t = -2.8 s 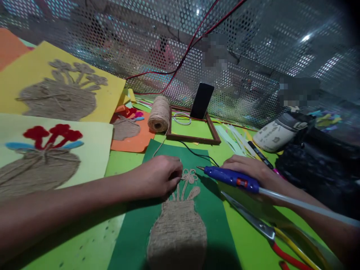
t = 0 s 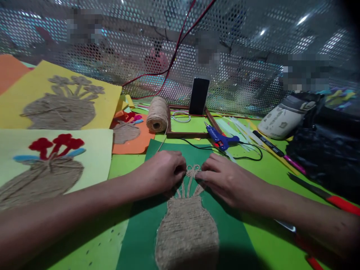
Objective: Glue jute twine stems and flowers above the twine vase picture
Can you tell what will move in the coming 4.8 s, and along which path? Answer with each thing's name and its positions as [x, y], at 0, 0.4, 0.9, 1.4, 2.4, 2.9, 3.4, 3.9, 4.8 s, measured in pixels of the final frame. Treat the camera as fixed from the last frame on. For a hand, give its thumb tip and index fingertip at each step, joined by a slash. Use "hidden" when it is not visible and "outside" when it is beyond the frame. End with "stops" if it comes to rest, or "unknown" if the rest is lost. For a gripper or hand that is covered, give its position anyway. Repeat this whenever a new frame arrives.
scissors with red and yellow handles: [291, 228] [291, 228] [291, 228] [291, 228] [291, 228] [291, 228] [289, 223] [293, 224] [244, 194]
left hand: [184, 171]/[181, 176] [184, 171]/[183, 175] [184, 171]/[183, 175] [184, 171]/[182, 175] [183, 173]/[182, 176] [183, 172]/[182, 176] [185, 170]/[183, 174] [187, 168]/[185, 170] [187, 168]/[185, 173]
right hand: [204, 182]/[198, 182] [197, 179]/[193, 180] [198, 179]/[194, 179] [197, 181]/[192, 179] [194, 184]/[191, 180] [210, 175]/[202, 171] [320, 243]/[301, 225] [324, 249]/[300, 203] [264, 206]/[239, 174]

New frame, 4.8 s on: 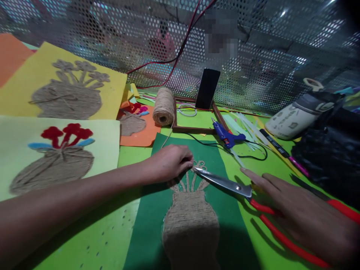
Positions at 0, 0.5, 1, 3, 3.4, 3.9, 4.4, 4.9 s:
scissors with red and yellow handles: [245, 191] [242, 191] hidden hidden [298, 240] stops
strand of jute twine: [164, 143] [164, 144] [164, 145] [160, 143] [157, 146] stops
left hand: [192, 164]/[189, 168] [193, 164]/[190, 168] [192, 164]/[189, 169] [166, 171]/[170, 175] [168, 179]/[172, 182] [166, 180]/[173, 183] [166, 179]/[171, 184] [162, 178]/[167, 180]

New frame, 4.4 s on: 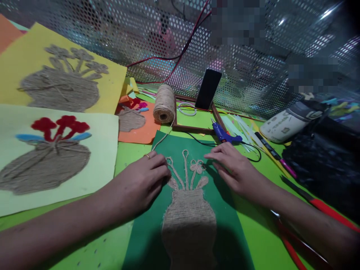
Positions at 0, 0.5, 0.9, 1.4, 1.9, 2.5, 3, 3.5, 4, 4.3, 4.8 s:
strand of jute twine: [157, 143] [158, 143] [157, 143] [159, 143] [163, 140] [163, 141] [163, 144] [168, 154] [170, 159] [168, 161] [171, 154]
left hand: [167, 177]/[171, 181] [162, 176]/[167, 178] [159, 178]/[166, 179] [157, 175]/[164, 177] [158, 174]/[163, 170] [152, 172]/[163, 167] [152, 163]/[158, 160] [154, 143]/[164, 144] [211, 189]/[206, 194] [219, 213]/[207, 199] [199, 202]/[198, 196]
right hand: [216, 166]/[202, 161] [202, 177]/[188, 168] [212, 164]/[197, 162] [225, 157]/[215, 153] [238, 180]/[242, 180] [247, 193]/[247, 187] [241, 197]/[242, 192] [249, 197]/[241, 188] [242, 199]/[237, 195] [234, 213]/[223, 214] [236, 246]/[200, 195]

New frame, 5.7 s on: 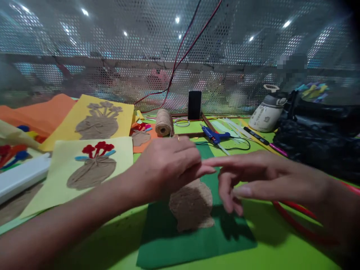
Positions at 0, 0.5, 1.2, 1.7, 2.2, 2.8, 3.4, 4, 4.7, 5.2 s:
strand of jute twine: [170, 133] [168, 143] [166, 147] [167, 142] [162, 160] stops
left hand: [213, 171]/[191, 176] [199, 166]/[203, 180] [202, 179]/[199, 188] [198, 155]/[197, 170] [195, 151]/[194, 151] [200, 156]/[187, 172] [204, 162]/[208, 181] [189, 162]/[188, 172] [192, 169]/[187, 180] [194, 172]/[192, 180]
right hand: [238, 195]/[200, 168] [254, 207]/[210, 173] [232, 203]/[204, 182] [221, 178]/[202, 154] [216, 161]/[206, 154] [213, 166]/[205, 165] [202, 171]/[204, 176] stops

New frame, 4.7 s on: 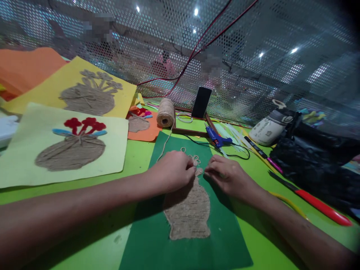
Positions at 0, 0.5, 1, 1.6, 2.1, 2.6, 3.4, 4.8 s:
left hand: [194, 169]/[186, 180] [196, 173]/[190, 181] [195, 175]/[195, 178] [196, 175]/[192, 179] [197, 175]/[194, 179] [197, 176]/[194, 180] [195, 172]/[189, 180] [162, 141]/[156, 144]
right hand: [207, 172]/[206, 178] [203, 172]/[202, 177] [204, 172]/[202, 176] [204, 172]/[201, 178] [204, 173]/[201, 177] [205, 172]/[200, 176] [206, 170]/[200, 174] [237, 142]/[234, 143]

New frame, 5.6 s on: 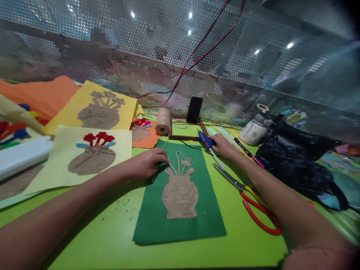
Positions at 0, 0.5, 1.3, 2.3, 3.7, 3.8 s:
blue hot glue gun: [206, 141] [223, 136] [213, 159] stops
strand of jute twine: [161, 156] [163, 154] [164, 153] [163, 154] [165, 148] [165, 148]
left hand: [153, 166]/[169, 166] [160, 166]/[166, 168] [158, 167]/[163, 170] [158, 167]/[162, 170] [158, 170]/[165, 170] [158, 170]/[165, 170]
right hand: [209, 142]/[208, 136] [220, 145]/[216, 144] [216, 166]/[211, 163] stops

